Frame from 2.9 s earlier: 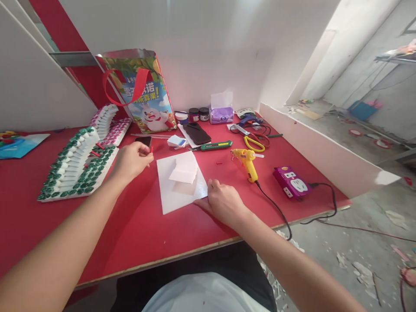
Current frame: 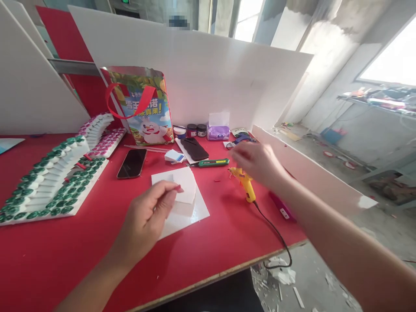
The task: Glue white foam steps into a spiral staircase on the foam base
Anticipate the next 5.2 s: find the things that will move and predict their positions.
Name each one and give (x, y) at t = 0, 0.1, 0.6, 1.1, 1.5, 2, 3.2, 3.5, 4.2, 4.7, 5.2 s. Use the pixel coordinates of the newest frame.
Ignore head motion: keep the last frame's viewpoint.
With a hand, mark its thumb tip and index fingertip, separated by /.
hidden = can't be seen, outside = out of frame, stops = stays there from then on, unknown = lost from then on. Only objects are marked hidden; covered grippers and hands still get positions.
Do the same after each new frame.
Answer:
small red stick piece: (179, 189) (170, 169) (154, 160) (159, 157) hidden hidden (157, 163) (156, 169) (175, 212) (180, 207) (185, 206)
scissors with yellow and red handles: (243, 156) (243, 156) (249, 153) (230, 162) (192, 176) (191, 181) (211, 168) (227, 158) (257, 152) (227, 181) (212, 186)
left hand: (177, 193)/(181, 195) (170, 172)/(174, 176) (156, 159)/(159, 164) (162, 156)/(165, 164) (160, 163)/(163, 171) (168, 170)/(168, 177) (159, 162)/(164, 169) (155, 170)/(162, 180) (175, 207)/(180, 209) (183, 208)/(185, 211) (185, 208)/(189, 210)
right hand: (230, 159)/(231, 164) (246, 154)/(247, 154) (250, 158)/(256, 159) (204, 180)/(222, 166) (178, 200)/(195, 177) (178, 207)/(196, 184) (196, 169)/(221, 181) (211, 157)/(234, 174) (255, 154)/(262, 161) (218, 182)/(232, 191) (215, 190)/(221, 190)

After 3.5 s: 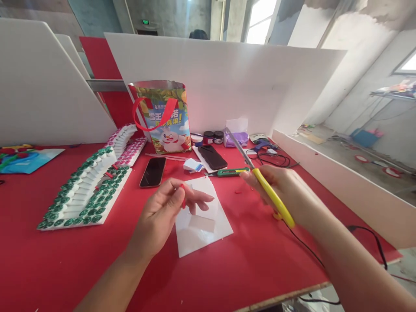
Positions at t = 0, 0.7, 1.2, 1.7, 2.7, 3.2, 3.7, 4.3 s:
small red stick piece: (182, 186) (199, 230) (203, 224) (208, 222) (210, 221) (209, 230) (200, 203) hidden
scissors with yellow and red handles: (257, 173) (284, 163) (254, 197) (234, 199) (225, 195) (230, 202) (251, 202) (233, 219)
left hand: (182, 187)/(188, 198) (199, 225)/(203, 226) (206, 226)/(208, 229) (209, 225)/(212, 227) (209, 224)/(213, 224) (210, 231)/(212, 237) (201, 205)/(204, 209) (209, 204)/(209, 210)
right hand: (239, 173)/(265, 192) (282, 164)/(290, 172) (244, 198)/(260, 209) (237, 204)/(243, 203) (218, 220)/(214, 210) (235, 209)/(239, 208) (244, 211)/(243, 197) (219, 241)/(227, 213)

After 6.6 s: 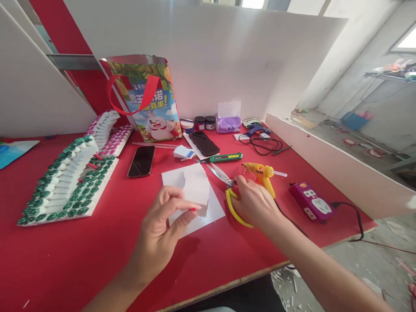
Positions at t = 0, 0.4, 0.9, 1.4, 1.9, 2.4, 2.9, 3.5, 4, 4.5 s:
small red stick piece: (194, 210) (198, 209) (203, 207) (201, 206) (200, 206) (200, 207) (202, 207) (184, 199) (190, 195) hidden
scissors with yellow and red handles: (231, 185) (228, 189) (228, 189) (228, 189) (228, 189) (228, 189) (228, 189) (229, 189) (236, 188) (231, 208)
left hand: (194, 210)/(200, 211) (199, 211)/(202, 212) (203, 208)/(205, 210) (203, 209)/(204, 210) (204, 210)/(205, 211) (202, 210)/(204, 216) (203, 210)/(206, 213) (185, 203)/(187, 202) (193, 196)/(195, 204) (198, 195)/(200, 211)
right hand: (237, 193)/(238, 189) (233, 195)/(234, 190) (210, 205)/(211, 204) (234, 188)/(232, 190) (259, 186)/(272, 195) (257, 185)/(269, 193) (256, 183)/(268, 192) (244, 204)/(237, 196) (243, 204)/(236, 188) (221, 240)/(227, 202)

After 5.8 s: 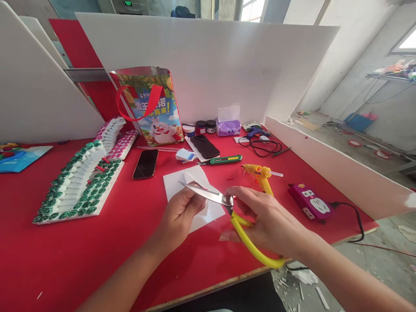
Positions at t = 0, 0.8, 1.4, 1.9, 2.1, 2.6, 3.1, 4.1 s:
small red stick piece: hidden (177, 202) (186, 220) (195, 217) stops
scissors with yellow and red handles: (231, 205) (229, 187) (225, 187) stops
yellow hot glue gun: (262, 175) (262, 175) (261, 175) (274, 193) (246, 212) (229, 213) stops
left hand: (205, 194)/(206, 204) (180, 204)/(183, 203) (188, 222)/(193, 220) (199, 222)/(201, 221) stops
right hand: (221, 229)/(223, 199) (232, 195)/(234, 191) (252, 182)/(264, 188) (258, 201)/(261, 212) (239, 223)/(251, 236) (226, 223)/(235, 237) (223, 221)/(234, 238) (224, 219)/(246, 234)

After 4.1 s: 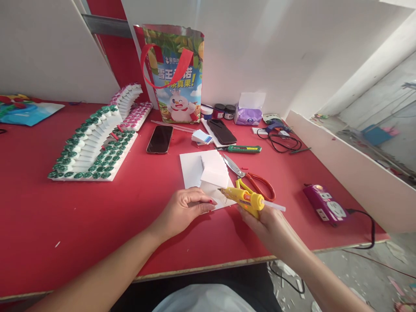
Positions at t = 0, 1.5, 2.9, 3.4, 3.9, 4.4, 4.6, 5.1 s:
small red stick piece: (214, 203) (214, 202) (215, 191) (218, 190) stops
yellow hot glue gun: (248, 199) (259, 202) (292, 161) stops
left hand: (217, 205)/(216, 206) (215, 206)/(216, 207) (216, 194)/(215, 190) (218, 191)/(217, 189) stops
right hand: (241, 207)/(263, 225) (245, 208)/(253, 226) (290, 180)/(291, 170) (235, 185)/(227, 174) (228, 186)/(219, 180) stops

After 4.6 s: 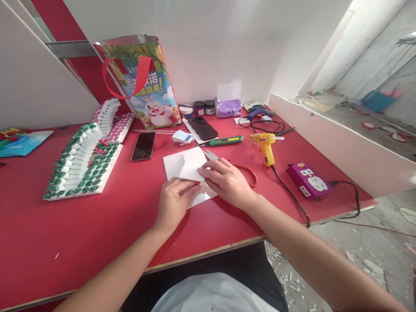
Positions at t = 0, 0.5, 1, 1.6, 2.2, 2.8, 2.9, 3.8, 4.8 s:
white foam base with stacked steps: (190, 175) (190, 175) (190, 175) (190, 175) (190, 175) (190, 175) (190, 175) (190, 175) (180, 187)
left hand: (199, 185)/(201, 186) (199, 185)/(201, 183) (197, 185)/(200, 184) (198, 185)/(201, 181) (198, 183)/(202, 181) (199, 183)/(203, 181) (199, 182)/(204, 182) (174, 185)/(178, 184) (162, 165)/(161, 169)
right hand: (206, 177)/(196, 174) (206, 177)/(196, 174) (205, 178)/(197, 174) (204, 178)/(197, 173) (204, 178)/(197, 173) (206, 178)/(197, 173) (206, 177)/(196, 173) (218, 176)/(203, 160) (214, 192)/(211, 185)

